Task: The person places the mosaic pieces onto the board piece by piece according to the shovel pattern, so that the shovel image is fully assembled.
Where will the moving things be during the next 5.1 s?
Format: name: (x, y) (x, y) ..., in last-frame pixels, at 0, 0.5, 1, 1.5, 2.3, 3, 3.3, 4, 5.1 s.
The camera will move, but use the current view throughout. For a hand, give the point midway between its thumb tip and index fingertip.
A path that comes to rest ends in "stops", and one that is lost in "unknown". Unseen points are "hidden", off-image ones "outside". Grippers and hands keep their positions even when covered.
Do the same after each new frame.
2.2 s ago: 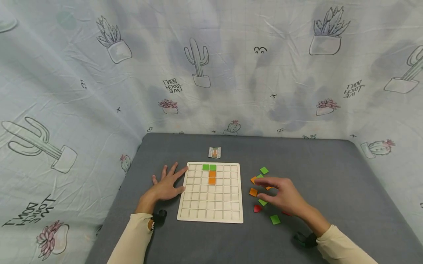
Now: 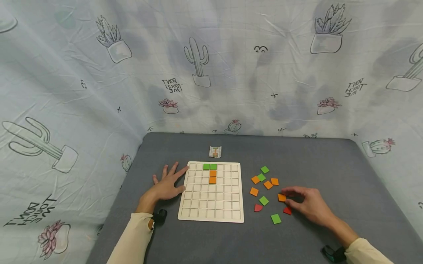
orange square tile: (282, 198) (279, 190) (266, 180) (242, 174) (217, 182) (213, 187) stops
right hand: (283, 199) (281, 191) (268, 181) (242, 174) (217, 182) (210, 187) (210, 187) (210, 187) (236, 188)

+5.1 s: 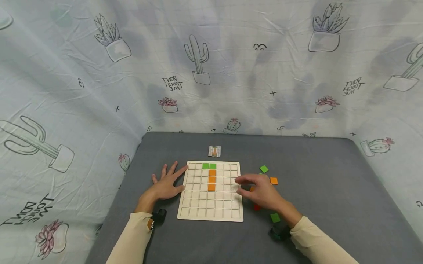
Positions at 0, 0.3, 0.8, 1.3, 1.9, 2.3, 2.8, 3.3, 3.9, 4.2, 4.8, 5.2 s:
orange square tile: (274, 180) (274, 180) (274, 180) (274, 180) (274, 180) (274, 180) (274, 180) (275, 176) (261, 177) (248, 180) (227, 186) (219, 188)
right hand: (235, 188) (247, 190) (267, 190) (276, 184) (276, 180) (273, 180) (274, 180) (277, 177) (261, 178) (249, 180) (227, 186) (219, 188)

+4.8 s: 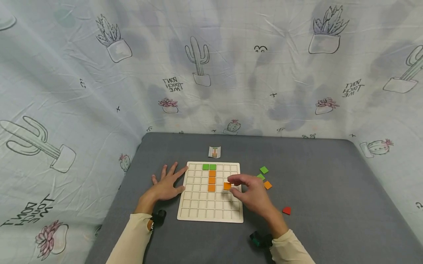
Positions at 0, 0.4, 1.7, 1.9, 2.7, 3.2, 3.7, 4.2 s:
orange square tile: (227, 186) (220, 188) (211, 195) stops
right hand: (227, 187) (219, 189) (209, 196) (208, 196) (220, 191) (239, 186) (256, 185) (263, 183)

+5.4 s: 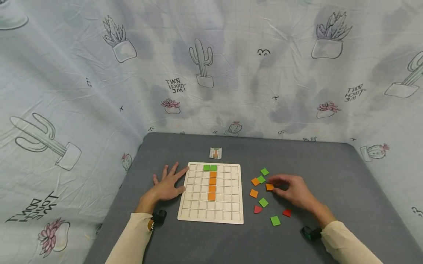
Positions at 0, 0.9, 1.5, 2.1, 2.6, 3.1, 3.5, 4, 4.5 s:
orange square tile: (270, 187) (244, 193) (223, 199) (214, 204) stops
right hand: (270, 187) (244, 193) (223, 200) (214, 205) (210, 208) (209, 207) (211, 206) (223, 205) (243, 201)

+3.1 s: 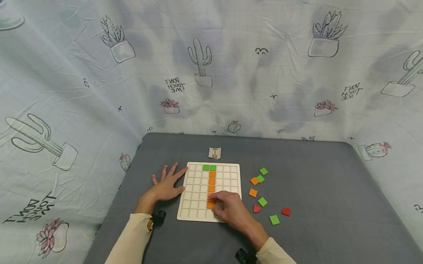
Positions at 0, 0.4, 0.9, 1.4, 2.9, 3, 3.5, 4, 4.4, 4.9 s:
orange square tile: (253, 193) (253, 193) (253, 193) hidden (254, 192) (254, 192) (254, 191) (249, 188) (239, 188) (227, 189)
right hand: (208, 206) (210, 204) (222, 203) (242, 199) (253, 192) (253, 192) (254, 192) (251, 189) (238, 189) (227, 190)

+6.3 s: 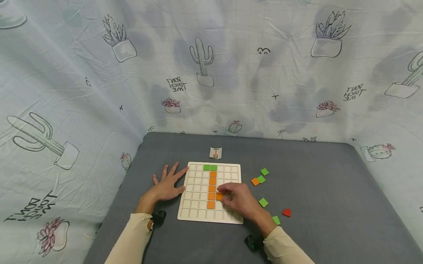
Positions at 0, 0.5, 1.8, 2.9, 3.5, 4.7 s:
orange square tile: (255, 181) (255, 181) (255, 181) (255, 182) (253, 183) (239, 184)
right hand: (217, 197) (221, 196) (251, 183) (253, 182) (251, 184) (240, 185)

